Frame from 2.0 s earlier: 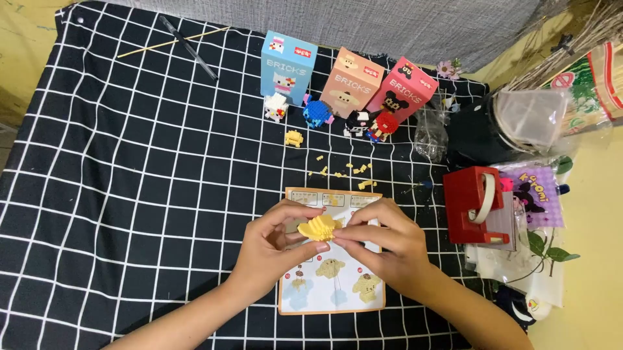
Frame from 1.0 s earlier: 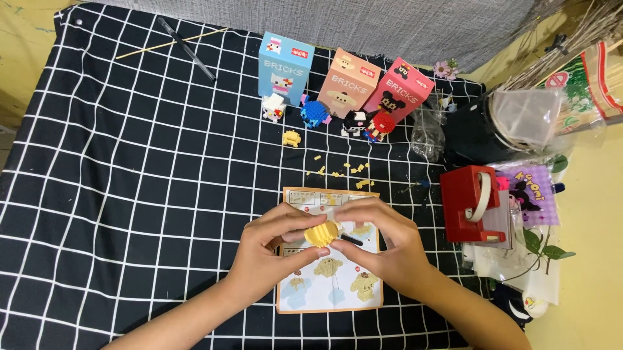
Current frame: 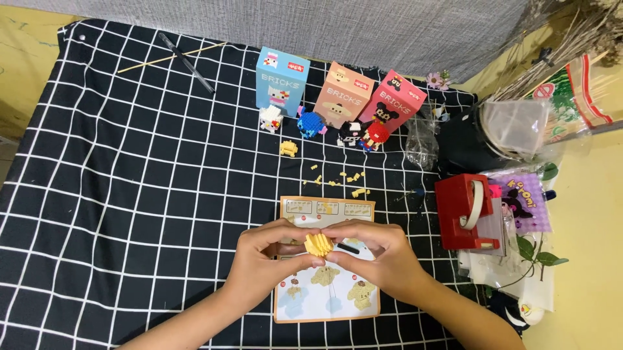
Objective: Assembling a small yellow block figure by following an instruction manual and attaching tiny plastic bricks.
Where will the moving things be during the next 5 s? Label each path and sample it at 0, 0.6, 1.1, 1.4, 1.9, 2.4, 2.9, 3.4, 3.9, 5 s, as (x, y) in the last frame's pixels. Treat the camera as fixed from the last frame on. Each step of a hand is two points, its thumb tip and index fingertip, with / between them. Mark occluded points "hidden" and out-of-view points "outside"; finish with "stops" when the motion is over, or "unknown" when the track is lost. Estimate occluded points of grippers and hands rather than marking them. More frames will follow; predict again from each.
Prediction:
yellow brick figure head with ears: (318, 244) (316, 244) (320, 243) (323, 239) (322, 236) (288, 204) (305, 223) (303, 219) (316, 233) (321, 243)
left hand: (322, 265)/(319, 236) (316, 249)/(316, 225) (316, 247)/(318, 233) (317, 253)/(319, 230) (316, 251)/(319, 228) (278, 206)/(287, 185) (298, 224)/(306, 204) (304, 236)/(306, 202) (318, 253)/(317, 223) (323, 264)/(325, 228)
right hand: (329, 260)/(322, 234) (324, 250)/(319, 231) (324, 251)/(326, 234) (325, 249)/(331, 234) (325, 245)/(330, 232) (304, 245)/(297, 244) (296, 242)/(304, 249) (306, 258)/(312, 259) (329, 243)/(330, 236) (332, 255)/(337, 229)

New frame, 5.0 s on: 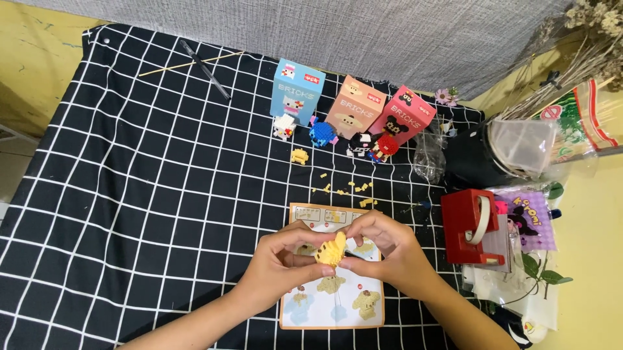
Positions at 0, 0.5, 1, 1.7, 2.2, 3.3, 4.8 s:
left hand: (333, 272)/(335, 237) (333, 269)/(338, 237) (329, 264)/(332, 235) (330, 265)/(333, 236) (331, 265)/(332, 235) (332, 267)/(331, 239) (334, 287)/(340, 248)
right hand: (341, 263)/(347, 238) (341, 266)/(344, 236) (341, 255)/(341, 231) (338, 258)/(343, 233) (337, 258)/(340, 236) (338, 258)/(346, 229) (341, 277)/(342, 249)

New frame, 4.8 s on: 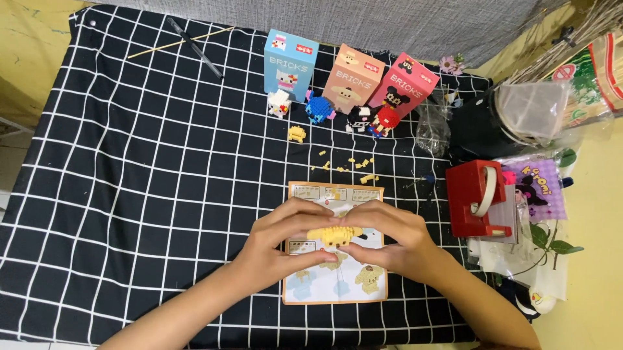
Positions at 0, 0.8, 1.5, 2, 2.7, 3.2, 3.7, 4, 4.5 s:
yellow brick figure head with ears: (335, 234) (333, 236) (328, 233) (328, 233) (331, 234) (329, 234) (291, 192) stops
left hand: (333, 262)/(338, 222) (333, 252)/(336, 225) (327, 248)/(323, 207) (326, 248)/(324, 212) (324, 246)/(324, 224) (325, 248)/(323, 220) (297, 207)/(282, 171) stops
right hand: (340, 252)/(340, 223) (343, 238)/(338, 226) (345, 241)/(336, 229) (345, 241)/(337, 229) (341, 244)/(341, 222) (342, 244)/(339, 222) (343, 212)/(336, 208) (320, 222)/(312, 216) (319, 223)/(314, 223)

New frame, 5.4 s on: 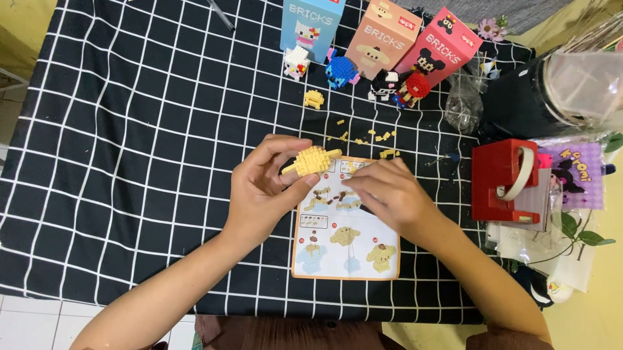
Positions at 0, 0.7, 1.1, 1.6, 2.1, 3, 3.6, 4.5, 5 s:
yellow brick figure head with ears: (311, 161) (326, 178) (339, 192) (352, 204) (351, 203) (349, 199) (349, 201) (343, 189) (341, 183)
left hand: (315, 180)/(306, 146) (332, 199)/(325, 158) (342, 210)/(344, 162) (350, 221)/(359, 174) (350, 223)/(356, 175) (349, 220)/(353, 171) (346, 218)/(352, 173) (343, 208)/(344, 165) (342, 199)/(342, 165)
right hand: (355, 190)/(346, 189) (344, 203)/(345, 203) (351, 210)/(353, 212) (375, 218)/(370, 214) (375, 219)/(370, 212) (369, 213)/(359, 209) (368, 206)/(365, 199) (349, 205)/(350, 180) (351, 196)/(346, 172)

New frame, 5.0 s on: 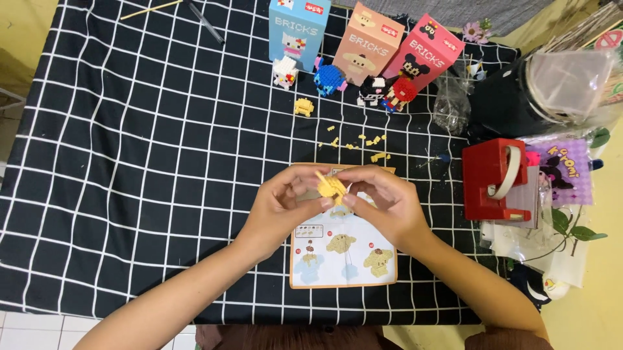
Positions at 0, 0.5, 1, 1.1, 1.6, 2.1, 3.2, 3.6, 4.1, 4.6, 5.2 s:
yellow brick figure head with ears: (331, 188) (339, 204) (342, 217) (342, 217) (312, 165) (313, 173) (322, 183) (323, 184) (323, 185) (324, 187) (331, 201)
tiny brown brick: hidden (339, 203) hidden hidden hidden (314, 174) (324, 184) (326, 187) (327, 188) (327, 190) (337, 203)
left hand: (333, 203)/(332, 170) (339, 224)/(334, 187) (341, 234)/(335, 196) (340, 231)/(336, 197) (313, 180)/(308, 152) (317, 190)/(309, 152) (323, 197)/(322, 165) (323, 200)/(323, 168) (323, 201)/(324, 168) (325, 203)/(323, 168) (333, 216)/(333, 186)
right hand: (342, 200)/(336, 177) (348, 217)/(346, 191) (347, 219)/(343, 209) (345, 221)/(343, 210) (348, 194)/(342, 187) (329, 214)/(328, 215) (358, 200)/(352, 196) (358, 201)/(352, 198) (360, 200)/(353, 199) (361, 202)/(356, 198) (353, 213)/(352, 209)

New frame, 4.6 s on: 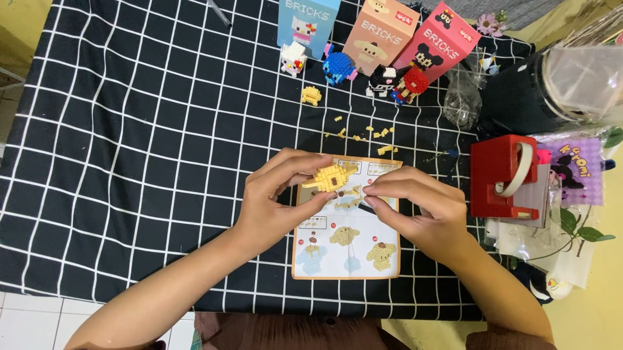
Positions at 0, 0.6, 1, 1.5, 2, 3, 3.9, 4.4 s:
yellow brick figure head with ears: (331, 178) (338, 192) (340, 201) (341, 200) (340, 197) (342, 199) (343, 199) (346, 206)
tiny brown brick: (334, 181) (343, 195) hidden hidden hidden hidden hidden hidden
left hand: (331, 195)/(330, 158) (339, 207)/(340, 177) (344, 218)/(345, 186) (345, 218)/(345, 185) (343, 215)/(345, 182) (346, 217)/(351, 196) (343, 216)/(346, 181) (343, 227)/(345, 188)
right hand: (368, 195)/(363, 190) (359, 206)/(359, 202) (358, 206)/(355, 205) (360, 205)/(355, 206) (363, 206)/(355, 204) (358, 208)/(358, 198) (355, 213)/(350, 188) (355, 221)/(350, 191)

